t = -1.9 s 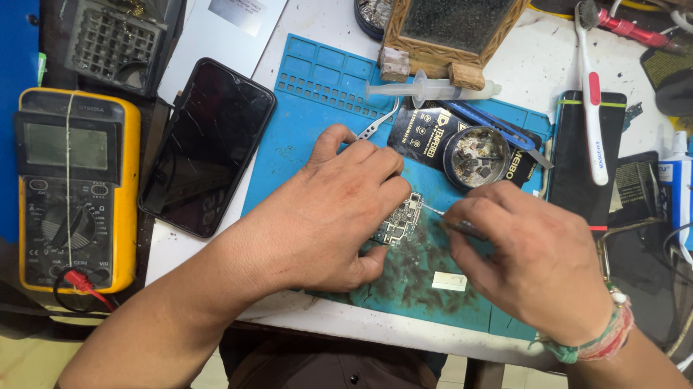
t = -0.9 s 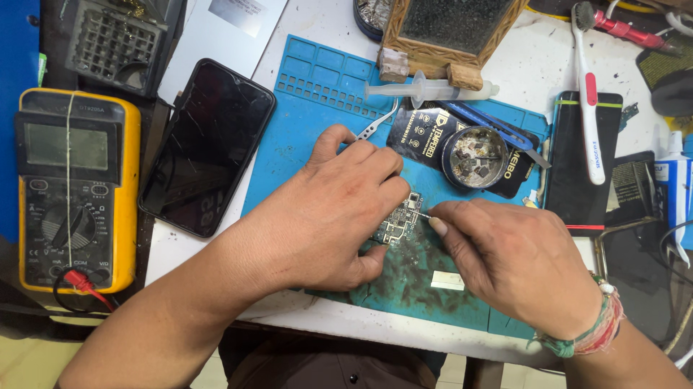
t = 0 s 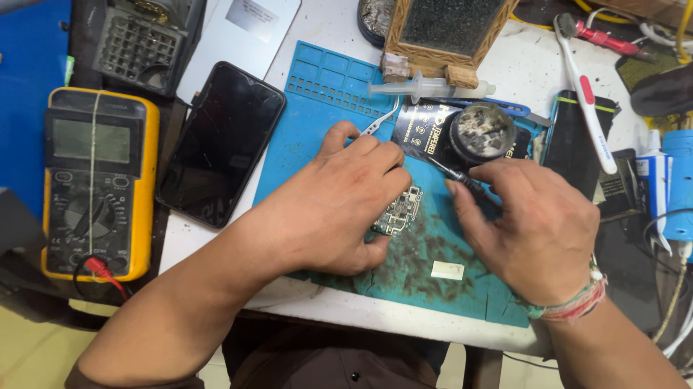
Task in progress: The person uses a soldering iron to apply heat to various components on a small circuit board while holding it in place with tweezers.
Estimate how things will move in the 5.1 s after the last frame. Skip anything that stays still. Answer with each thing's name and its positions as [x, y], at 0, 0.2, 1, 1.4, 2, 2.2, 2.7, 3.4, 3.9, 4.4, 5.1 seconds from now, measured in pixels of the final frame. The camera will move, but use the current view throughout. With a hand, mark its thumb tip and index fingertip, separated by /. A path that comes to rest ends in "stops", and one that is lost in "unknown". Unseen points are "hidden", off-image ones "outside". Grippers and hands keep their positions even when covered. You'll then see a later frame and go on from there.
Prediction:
small circuit board: [398, 211] [403, 206] [420, 202] [426, 200] [404, 201] [395, 205] [395, 219] stops
silver precision screwdriver: [468, 182] [461, 173] [457, 183] stops
gray corded soldering iron: hidden hidden hidden hidden hidden [570, 225] [515, 286] [507, 280] stops
left hand: [380, 242]/[389, 191] [389, 238]/[400, 186] [444, 244]/[455, 216] [415, 225]/[425, 177] [396, 229]/[403, 173] [386, 237]/[392, 179] [375, 254]/[392, 197] stops
right hand: [455, 190]/[477, 177] [454, 181]/[470, 170] [277, 38]/[276, 22] [557, 73]/[578, 62] [627, 212]/[628, 202] [569, 230]/[560, 214] [484, 272]/[485, 258] [476, 270]/[474, 255] stops

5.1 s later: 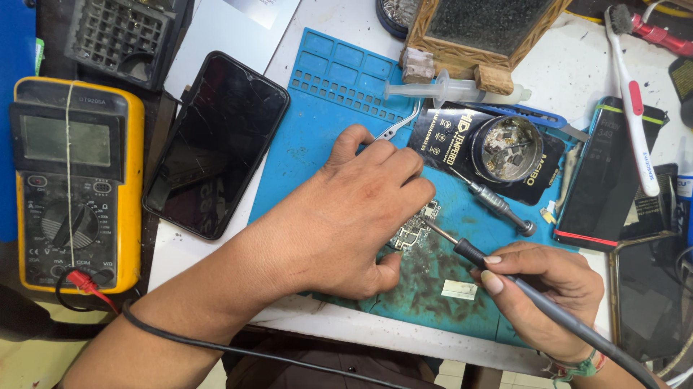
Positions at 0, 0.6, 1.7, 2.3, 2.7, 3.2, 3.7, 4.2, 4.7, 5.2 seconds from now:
gray corded soldering iron: [525, 287] [525, 287] [526, 287] [534, 289] [541, 285] [524, 301] stops
left hand: [393, 260]/[414, 205] [392, 261]/[415, 203] [392, 260]/[415, 203] [391, 261]/[419, 204] [405, 258]/[394, 191] [391, 256]/[400, 201] [390, 258]/[402, 213] stops
right hand: [492, 277]/[492, 262] [493, 276]/[493, 261] [493, 275]/[493, 260] [504, 278]/[505, 263] [512, 274]/[514, 255] [483, 287]/[485, 271] [478, 288]/[483, 275] stops

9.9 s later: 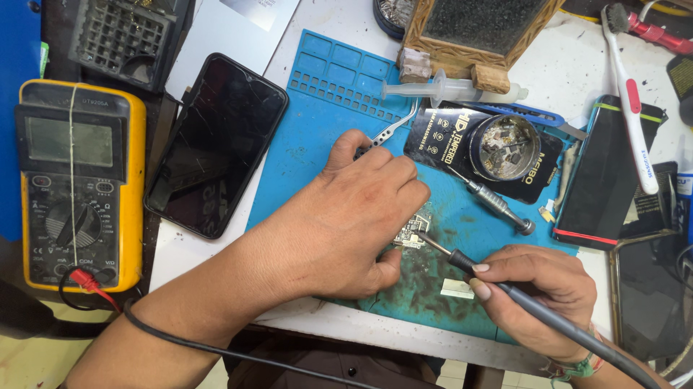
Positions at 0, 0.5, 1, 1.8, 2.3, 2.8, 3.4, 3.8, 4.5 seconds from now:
gray corded soldering iron: [522, 299] [521, 299] [521, 300] [521, 300] [521, 299] [520, 299] [539, 287] [533, 296] [521, 297]
left hand: [391, 255]/[403, 211] [391, 255]/[404, 209] [390, 255]/[402, 209] [390, 255]/[403, 210] [390, 255]/[402, 211] [390, 253]/[402, 209] [402, 258]/[398, 195] [403, 263]/[416, 198] [397, 265]/[401, 219]
right hand: [478, 283]/[480, 271] [476, 284]/[479, 270] [478, 284]/[481, 272] [478, 283]/[481, 270] [478, 284]/[481, 270] [478, 283]/[479, 270] [508, 273]/[508, 249] [493, 279]/[498, 265] [477, 277]/[483, 267]

